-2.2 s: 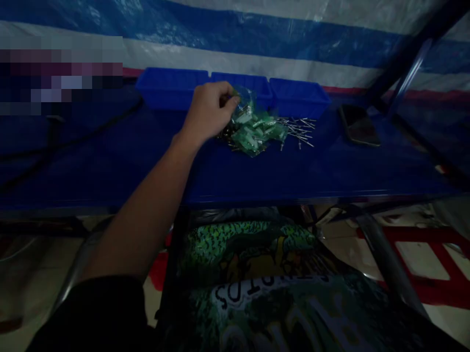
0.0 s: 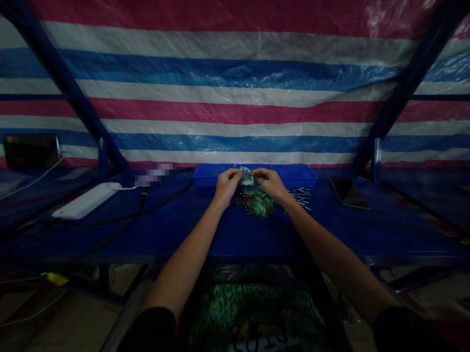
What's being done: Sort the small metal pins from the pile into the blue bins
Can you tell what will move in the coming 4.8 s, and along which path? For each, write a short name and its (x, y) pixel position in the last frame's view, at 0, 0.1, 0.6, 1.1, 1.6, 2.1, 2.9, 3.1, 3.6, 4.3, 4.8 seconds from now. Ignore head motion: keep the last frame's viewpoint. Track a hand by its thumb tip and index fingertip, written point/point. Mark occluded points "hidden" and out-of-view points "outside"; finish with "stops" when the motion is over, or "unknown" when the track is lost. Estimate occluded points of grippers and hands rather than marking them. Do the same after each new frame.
small green plastic packet: (247, 177) (248, 176) (249, 180) (252, 174) (243, 181) (228, 169) hidden hidden hidden hidden hidden
small green plastic packet: hidden hidden hidden hidden hidden hidden hidden hidden (250, 191) (246, 179) (247, 172)
left hand: (242, 172)/(244, 172) (243, 172)/(244, 172) (245, 173)/(247, 171) (251, 182)/(254, 180) (242, 172)/(245, 184) (227, 170)/(228, 177) (221, 166)/(213, 163) (235, 171)/(229, 166) (246, 181)/(247, 178) (243, 175)/(246, 175) (245, 176)/(246, 169)
right hand: (257, 179)/(251, 175) (256, 178)/(255, 175) (255, 174)/(256, 176) (257, 173)/(257, 172) (252, 184)/(245, 182) (256, 181)/(250, 181) (250, 195)/(250, 190) (253, 194)/(252, 193) (254, 188)/(253, 188) (254, 177)/(250, 176) (253, 178)/(250, 175)

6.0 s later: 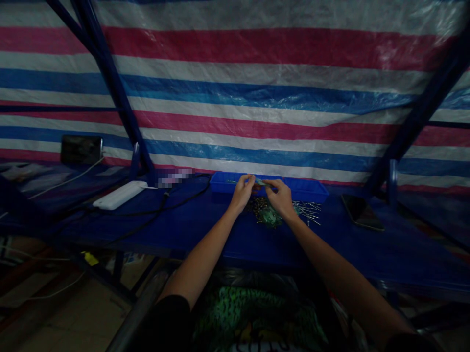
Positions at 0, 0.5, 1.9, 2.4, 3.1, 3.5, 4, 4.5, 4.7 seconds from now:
small green plastic packet: (260, 183) (258, 182) (263, 182) (245, 182) hidden hidden hidden hidden hidden
small green plastic packet: hidden hidden hidden hidden hidden hidden (269, 203) (272, 191) (267, 195)
left hand: (255, 177)/(256, 178) (255, 185)/(258, 179) (255, 178)/(263, 187) (242, 181)/(242, 183) (247, 185)/(249, 182) (252, 188)/(255, 187) (255, 190)/(258, 189) (263, 183)/(263, 198) (257, 179)/(263, 195)
right hand: (268, 187)/(262, 182) (264, 185)/(261, 187) (271, 186)/(269, 184) (265, 191)/(263, 183) (274, 194)/(273, 195) (271, 211)/(265, 209) (273, 215)/(269, 214) (278, 185)/(278, 187) (274, 186)/(273, 187)

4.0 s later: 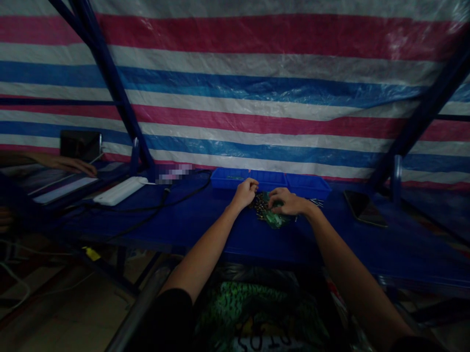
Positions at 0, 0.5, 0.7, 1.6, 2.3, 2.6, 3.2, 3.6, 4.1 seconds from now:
small green plastic packet: (270, 199) (273, 187) (269, 191) (267, 183) (265, 183) (265, 184) (264, 187) stops
left hand: (256, 186)/(259, 185) (264, 179)/(264, 194) (258, 174)/(264, 191) (265, 185)/(268, 183) (260, 184)/(264, 181) (258, 181)/(264, 179) (262, 185)/(262, 183) (261, 183)/(260, 185) (257, 177)/(257, 183)
right hand: (274, 211)/(270, 210) (280, 180)/(280, 183) (275, 182)/(274, 183) (274, 182)/(274, 185) (274, 177)/(274, 183) (269, 183)/(275, 176) (269, 186)/(273, 181) (269, 184)/(272, 185) (271, 186)/(270, 184)

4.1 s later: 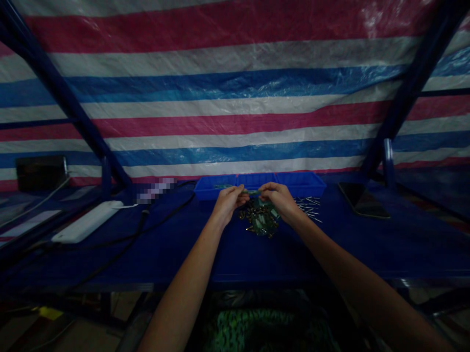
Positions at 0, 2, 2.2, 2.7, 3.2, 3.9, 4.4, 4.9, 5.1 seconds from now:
small green plastic packet: (253, 196) (257, 189) (258, 187) (257, 193) (247, 183) (250, 190) (246, 192) (221, 181) hidden
left hand: (245, 185)/(246, 191) (247, 191)/(249, 188) (248, 190)/(249, 187) (249, 193)/(250, 186) (243, 189)/(243, 184) (241, 193)/(247, 189) (243, 189)/(242, 195) (216, 175)/(220, 183) (226, 175)/(221, 175)

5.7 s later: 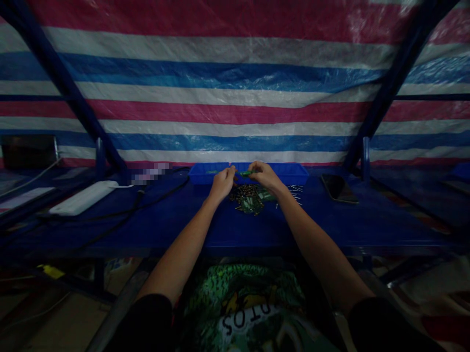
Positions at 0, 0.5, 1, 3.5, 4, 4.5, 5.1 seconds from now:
left hand: (234, 167)/(238, 172) (239, 174)/(237, 163) (244, 179)/(248, 171) unknown
right hand: (250, 175)/(249, 172) (250, 176)/(243, 170) (250, 161)/(243, 173) (251, 170)/(252, 172) (245, 180)/(247, 181) (240, 176)/(238, 172) (249, 170)/(244, 172)

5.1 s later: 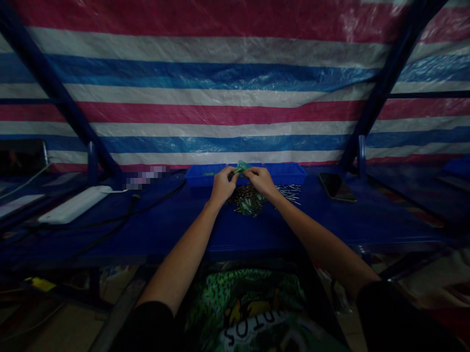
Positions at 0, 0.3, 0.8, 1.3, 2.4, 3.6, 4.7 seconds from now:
small green plastic packet: (242, 168) (249, 169) (241, 171) (223, 165) (195, 173) stops
small green plastic packet: (248, 204) (248, 204) (248, 204) (248, 204) (248, 204) (245, 182) (244, 179)
left hand: (239, 173)/(241, 171) (241, 180)/(248, 169) (237, 173)/(240, 169) (220, 165)/(216, 161) (221, 167)/(218, 161) (240, 173)/(244, 175) (238, 170)/(240, 174)
right hand: (246, 171)/(242, 173) (247, 167)/(246, 175) (245, 175)/(241, 176) (248, 173)/(246, 173) (239, 195)/(240, 187) (245, 175)/(247, 177) (249, 169)/(248, 175)

